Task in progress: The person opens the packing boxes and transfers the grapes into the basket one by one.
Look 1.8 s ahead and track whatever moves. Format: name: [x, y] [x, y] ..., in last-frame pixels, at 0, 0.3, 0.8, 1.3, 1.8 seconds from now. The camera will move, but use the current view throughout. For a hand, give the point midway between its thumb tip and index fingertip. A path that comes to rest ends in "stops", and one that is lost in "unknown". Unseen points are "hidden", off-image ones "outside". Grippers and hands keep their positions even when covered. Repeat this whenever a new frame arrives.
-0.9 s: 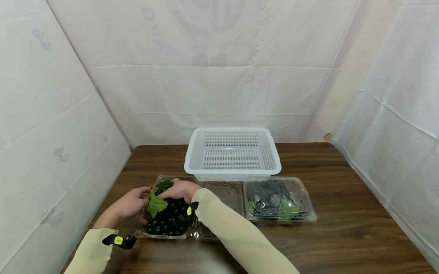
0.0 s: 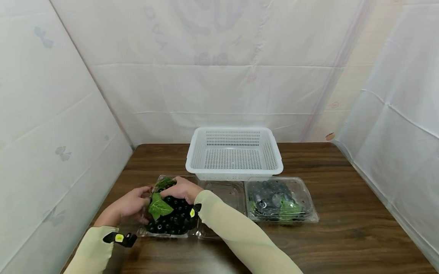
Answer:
bunch of dark grapes with leaves: [171, 209] [173, 208] [172, 204] [175, 200] [177, 193]
right hand: [161, 187] [161, 184] [162, 177] [164, 170] [169, 162]

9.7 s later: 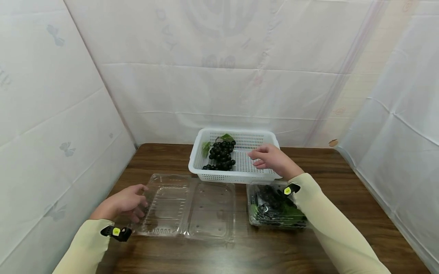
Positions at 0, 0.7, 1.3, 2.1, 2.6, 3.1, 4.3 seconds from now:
left hand: [139, 196] [133, 192] [156, 175] [210, 198] [230, 207] [240, 207] [245, 206]
right hand: [244, 154] [259, 159] [265, 177] [270, 212] [270, 212] [269, 211] [261, 211]

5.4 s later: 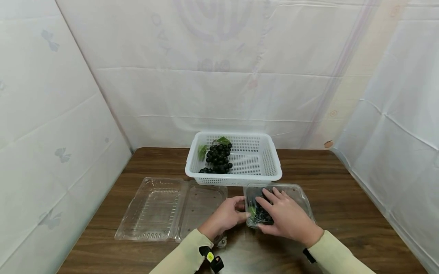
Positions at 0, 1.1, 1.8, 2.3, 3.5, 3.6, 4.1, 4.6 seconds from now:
right hand: [252, 212] [246, 209] [247, 209] [255, 212] [284, 214] [284, 214] stops

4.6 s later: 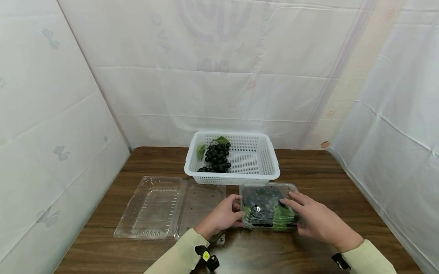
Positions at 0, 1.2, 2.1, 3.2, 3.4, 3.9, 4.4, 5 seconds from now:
clear plastic clamshell box: [270, 206] [272, 206] [283, 208] [301, 210] [301, 211] [296, 213] [289, 215] [289, 215]
bunch of dark grapes with leaves: [268, 209] [270, 211] [274, 217] [281, 229] [279, 228] [270, 225] [266, 221] [265, 221]
left hand: [239, 206] [239, 207] [243, 208] [255, 210] [254, 206] [247, 197] [244, 192] [232, 205]
right hand: [285, 214] [285, 209] [302, 193] [332, 177] [335, 179] [335, 193] [333, 206] [327, 203]

